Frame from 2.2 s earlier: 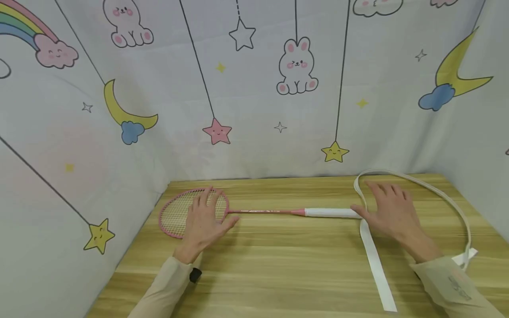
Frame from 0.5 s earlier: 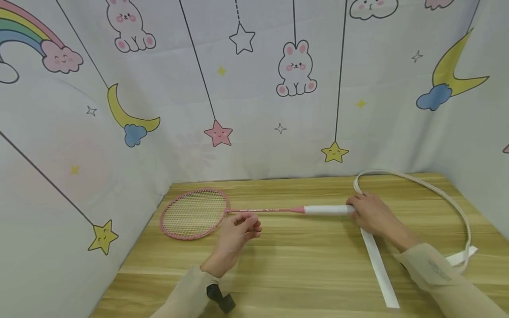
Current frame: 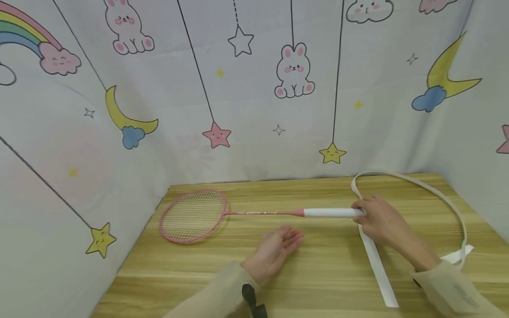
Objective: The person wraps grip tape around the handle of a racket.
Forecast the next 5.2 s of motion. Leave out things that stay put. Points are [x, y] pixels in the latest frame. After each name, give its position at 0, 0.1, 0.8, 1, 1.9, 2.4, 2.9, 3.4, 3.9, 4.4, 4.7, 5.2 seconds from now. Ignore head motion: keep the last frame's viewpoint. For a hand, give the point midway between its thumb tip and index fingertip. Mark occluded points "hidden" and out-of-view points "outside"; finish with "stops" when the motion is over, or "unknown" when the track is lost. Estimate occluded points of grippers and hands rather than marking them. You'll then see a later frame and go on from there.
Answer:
pink badminton racket: [254, 213] [254, 213] [244, 207] [238, 193] [243, 144] [251, 137] [254, 138] [258, 142] [260, 141] [261, 141] [264, 142] [267, 146]
white grip tape strip: [404, 177] [404, 177] [404, 177] [404, 177] [404, 177] [404, 177] [404, 177] [404, 177] [407, 177] [410, 181] [417, 188] [420, 194]
left hand: [285, 223] [288, 220] [286, 212] [282, 207] [284, 195] [280, 195] [277, 195] [276, 194] [277, 194] [277, 196] [279, 199] [283, 201]
right hand: [347, 214] [347, 216] [341, 227] [335, 234] [307, 251] [323, 250] [360, 260] [368, 272] [365, 274] [335, 240] [312, 232] [294, 204]

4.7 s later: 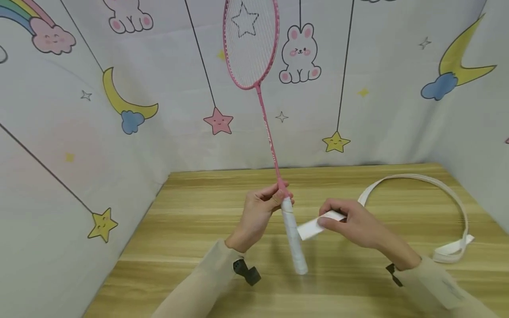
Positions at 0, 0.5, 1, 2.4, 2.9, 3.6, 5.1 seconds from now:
pink badminton racket: [267, 129] [270, 133] [265, 134] [274, 133] [274, 133] [281, 130] [298, 127]
left hand: [282, 187] [285, 188] [282, 189] [292, 184] [291, 185] [292, 187] [302, 197]
right hand: [315, 220] [297, 192] [288, 207] [301, 198] [298, 200] [295, 203] [300, 209]

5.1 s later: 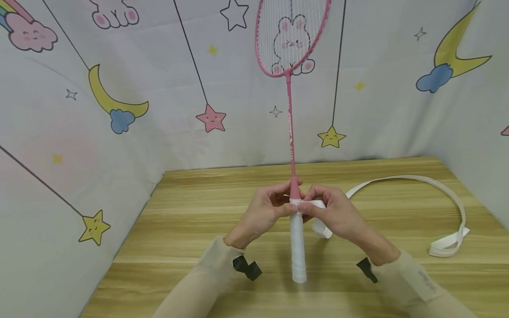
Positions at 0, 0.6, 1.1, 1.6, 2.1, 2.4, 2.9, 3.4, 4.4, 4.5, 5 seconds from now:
pink badminton racket: [291, 123] [290, 123] [295, 121] [285, 118] [307, 116] [316, 111] [317, 118] [318, 117] [318, 111] stops
right hand: [295, 207] [296, 207] [294, 207] [288, 202] [295, 194] [297, 191] [298, 194] [300, 190] [294, 194] stops

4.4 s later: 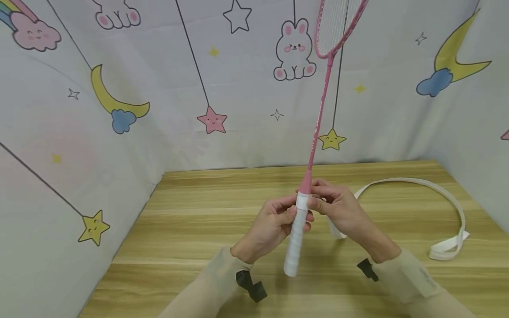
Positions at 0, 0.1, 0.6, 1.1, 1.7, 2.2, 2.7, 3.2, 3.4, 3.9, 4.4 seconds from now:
pink badminton racket: [320, 114] [319, 113] [321, 112] [310, 109] [307, 105] [318, 109] [308, 109] [312, 108] [299, 104] [265, 126] [275, 123]
white grip tape strip: [421, 181] [420, 181] [419, 181] [417, 182] [417, 184] [415, 184] [414, 184] [414, 184] [414, 185] [411, 185] [408, 187]
right hand: [295, 196] [295, 195] [296, 195] [295, 198] [297, 193] [297, 200] [295, 198] [292, 198] [294, 196] [292, 203] [297, 208]

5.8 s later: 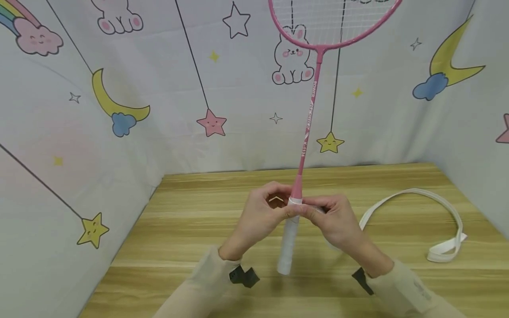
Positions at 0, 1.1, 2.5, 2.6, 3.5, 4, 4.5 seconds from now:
pink badminton racket: [310, 112] [287, 123] [297, 119] [294, 120] [285, 120] [289, 114] [283, 119]
white grip tape strip: [400, 192] [393, 194] [390, 199] [391, 199] [387, 204] [385, 207] [381, 209]
right hand: [289, 205] [297, 211] [292, 202] [291, 203] [294, 211] [290, 209] [292, 207]

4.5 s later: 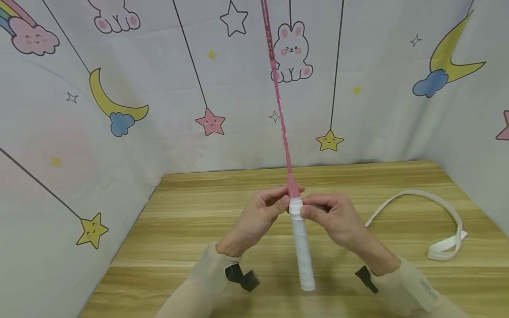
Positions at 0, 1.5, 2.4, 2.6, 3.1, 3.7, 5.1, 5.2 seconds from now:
pink badminton racket: [282, 117] [282, 116] [284, 116] [292, 114] [288, 116] [285, 115] [279, 114] [276, 115]
white grip tape strip: [381, 208] [384, 216] [378, 220] [377, 220] [377, 224] [380, 231] stops

